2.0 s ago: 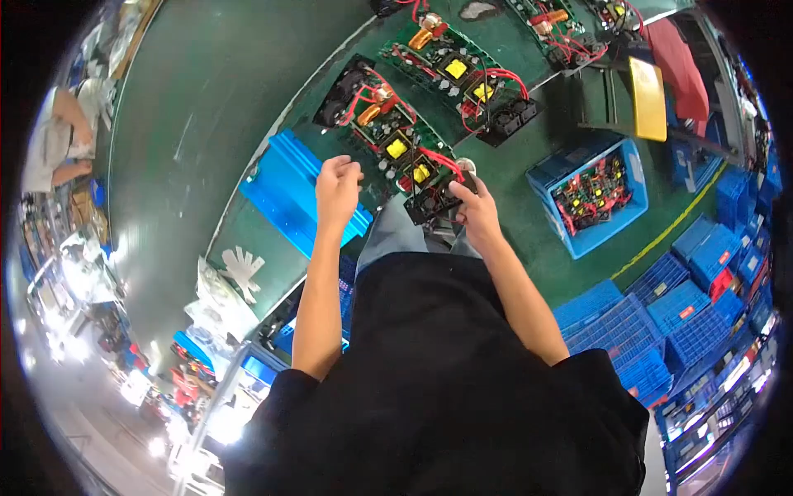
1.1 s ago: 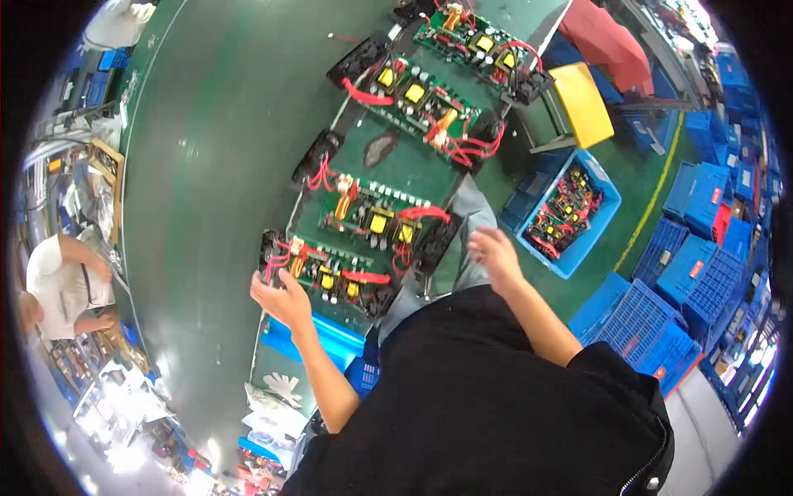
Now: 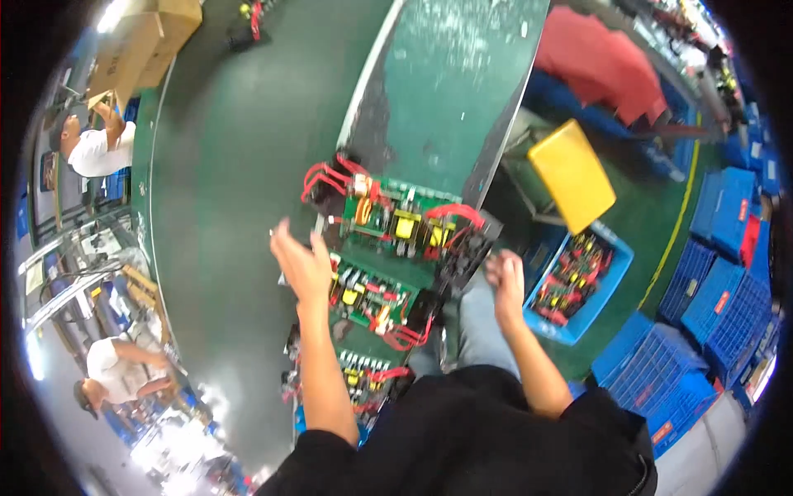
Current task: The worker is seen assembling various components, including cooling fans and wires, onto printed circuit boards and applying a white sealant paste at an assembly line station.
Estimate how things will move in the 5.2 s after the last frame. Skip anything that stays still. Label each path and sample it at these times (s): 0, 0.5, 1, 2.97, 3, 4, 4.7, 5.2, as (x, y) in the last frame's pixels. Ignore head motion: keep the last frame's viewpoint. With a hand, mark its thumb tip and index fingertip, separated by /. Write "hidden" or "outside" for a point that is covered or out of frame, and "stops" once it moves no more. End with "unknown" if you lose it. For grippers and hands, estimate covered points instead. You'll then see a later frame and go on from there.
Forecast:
green circuit board with fan panel and red wires: (357, 378) (357, 378) (357, 378) (358, 380) (358, 381) (385, 387) (382, 469) (398, 460)
left hand: (316, 233)/(289, 219) (348, 374)/(327, 380) (384, 399)/(366, 411) (337, 355)/(341, 335) (343, 354)/(344, 335) (345, 363)/(347, 365) (356, 459)/(356, 447) (365, 451)/(368, 442)
right hand: (508, 258)/(503, 252) (560, 287)/(557, 292) (560, 294)/(561, 285) (426, 363)/(422, 356) (429, 363)/(426, 355) (449, 360)/(436, 337) (440, 459)/(431, 443) (449, 452)/(440, 434)

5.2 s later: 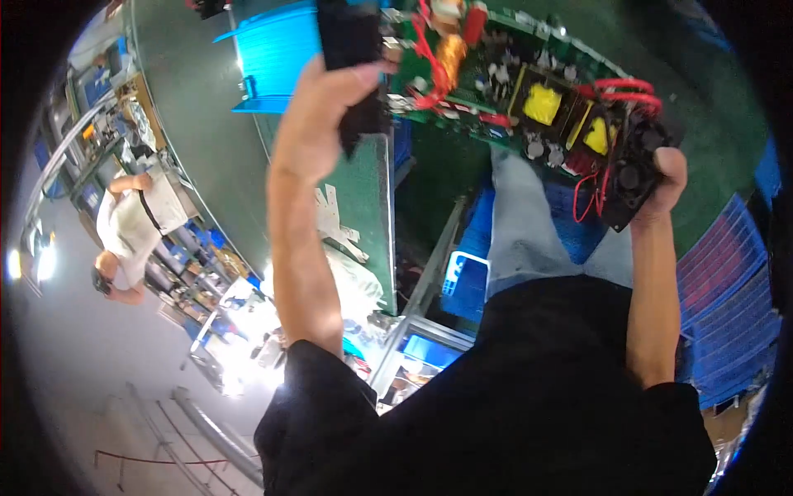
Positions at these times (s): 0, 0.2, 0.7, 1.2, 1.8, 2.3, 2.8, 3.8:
green circuit board with fan panel and red wires: (514, 89) (494, 92) (473, 115) (474, 120) (473, 123) (471, 115) (472, 105) (441, 71)
left hand: (364, 77)/(386, 62) (329, 70)/(366, 45) (307, 89)/(323, 57) (314, 90)/(330, 56) (300, 90)/(312, 54) (321, 95)/(344, 55) (358, 122)/(356, 85) (241, 125)/(238, 113)
right hand: (671, 157)/(626, 97) (662, 160)/(620, 92) (640, 175)/(608, 128) (630, 164)/(606, 129) (635, 170)/(607, 142) (629, 174)/(606, 114) (594, 177)/(575, 113) (600, 113)/(550, 63)

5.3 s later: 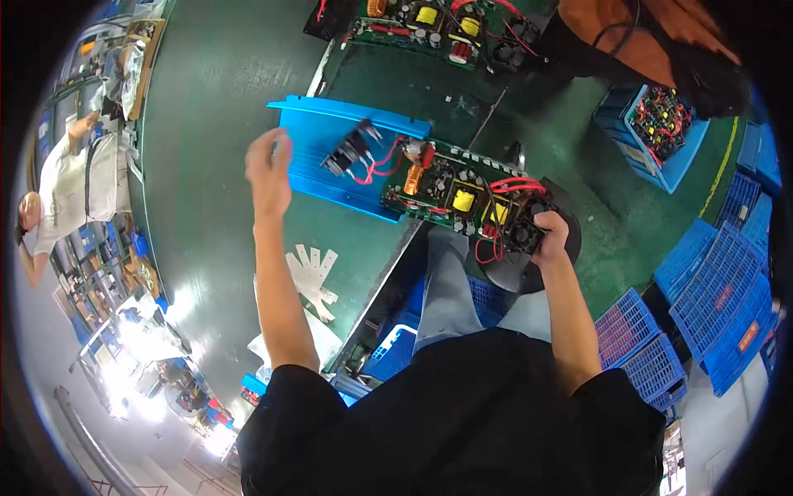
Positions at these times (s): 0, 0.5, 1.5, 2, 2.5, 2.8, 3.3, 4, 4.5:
green circuit board with fan panel and red wires: (454, 190) (330, 167) (273, 180) (177, 157) (84, 103) stops
blue aluminium housing: (347, 159) (363, 153) (324, 161) (280, 146) (119, 173) stops
left hand: (295, 144)/(290, 134) (262, 145)/(290, 147) (366, 159)/(382, 178) (319, 154)/(332, 141) (196, 119)/(198, 106) (266, 175)/(273, 170) (310, 212)/(307, 208) (341, 214)/(341, 212) (389, 210)/(386, 215)
right hand: (542, 218)/(512, 190) (458, 176)/(455, 160) (465, 121)/(457, 128) (431, 89)/(425, 73) (605, 101)/(603, 88) (642, 33)/(638, 39) unknown

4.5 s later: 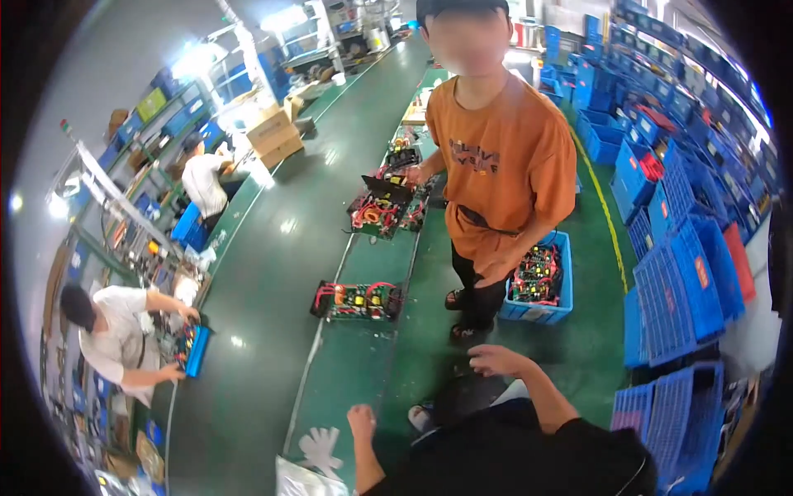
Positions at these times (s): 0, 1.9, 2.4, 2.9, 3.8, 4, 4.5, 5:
left hand: (370, 408)/(369, 413) (569, 342)/(572, 344) (583, 264)/(585, 269) (565, 213)/(557, 219) (601, 225)/(608, 230) (585, 216)/(591, 222) (473, 211)/(475, 219) (496, 238)/(493, 241)
right hand: (474, 362)/(470, 356) (605, 246)/(608, 245) (593, 184)/(596, 185) (550, 149)/(549, 150) (475, 132)/(474, 131) (469, 139)/(469, 142) (468, 143)/(465, 148) (451, 167)/(450, 172)

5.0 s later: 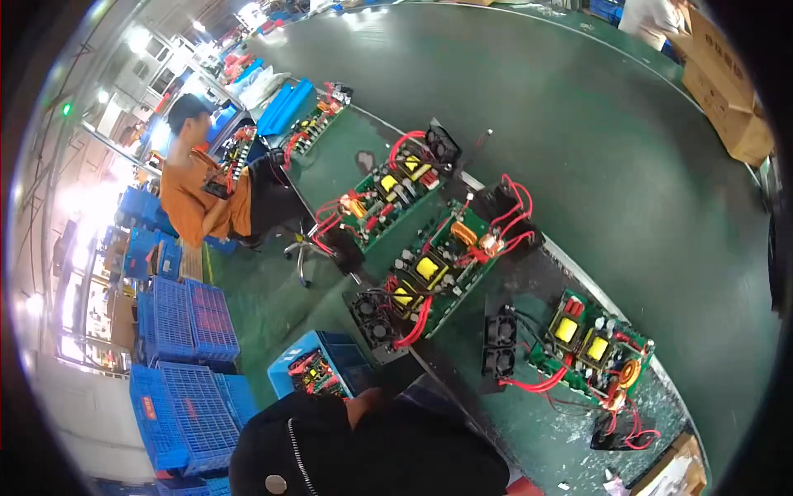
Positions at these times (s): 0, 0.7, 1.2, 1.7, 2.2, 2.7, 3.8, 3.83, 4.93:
green circuit board with fan panel and socket panel: (592, 348) (592, 348) (592, 348) (592, 348) (592, 348) (585, 335) (582, 331) (582, 334) (566, 343)
left hand: (390, 405)/(396, 401) (405, 397)/(407, 395) (372, 384)/(372, 384) (308, 350)/(304, 339) (420, 439)/(416, 427) (514, 325)/(489, 288) (576, 339)/(543, 308) (574, 345)/(539, 315) (619, 289)/(593, 273)
right hand: (565, 457)/(562, 449) (574, 454)/(572, 450) (524, 484)/(528, 481) (582, 475)/(579, 478) (595, 481)/(592, 477) (614, 471)/(626, 462) (597, 389)/(631, 381) (602, 385)/(635, 375) (565, 431)/(586, 427)

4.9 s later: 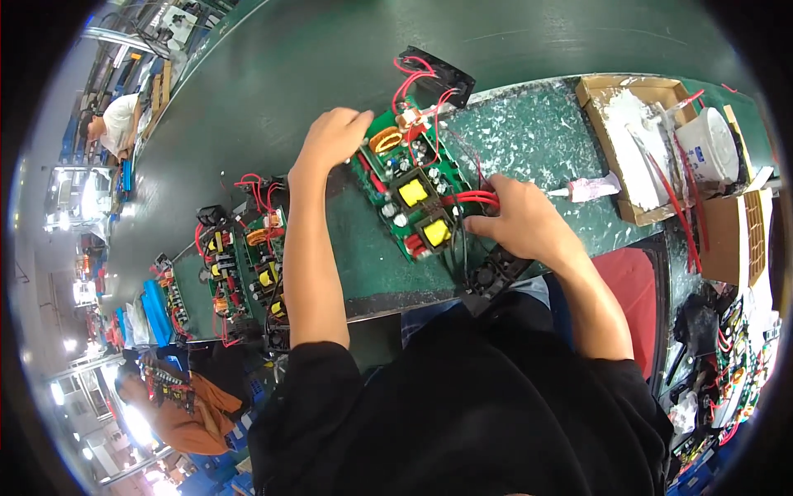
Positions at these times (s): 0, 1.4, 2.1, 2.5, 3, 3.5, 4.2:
green circuit board with fan panel and socket panel: (413, 186) (447, 250) (449, 254) (448, 254) (445, 254) stops
left hand: (371, 119)/(354, 137) (479, 289)/(433, 255) (480, 293)/(434, 256) (480, 295)/(431, 255) stops
right hand: (476, 226)/(496, 201) (429, 196)/(436, 193) (442, 198)/(443, 195) (443, 199)/(443, 194) (448, 203)/(449, 196) (465, 203)/(461, 195) (477, 202)/(474, 197)

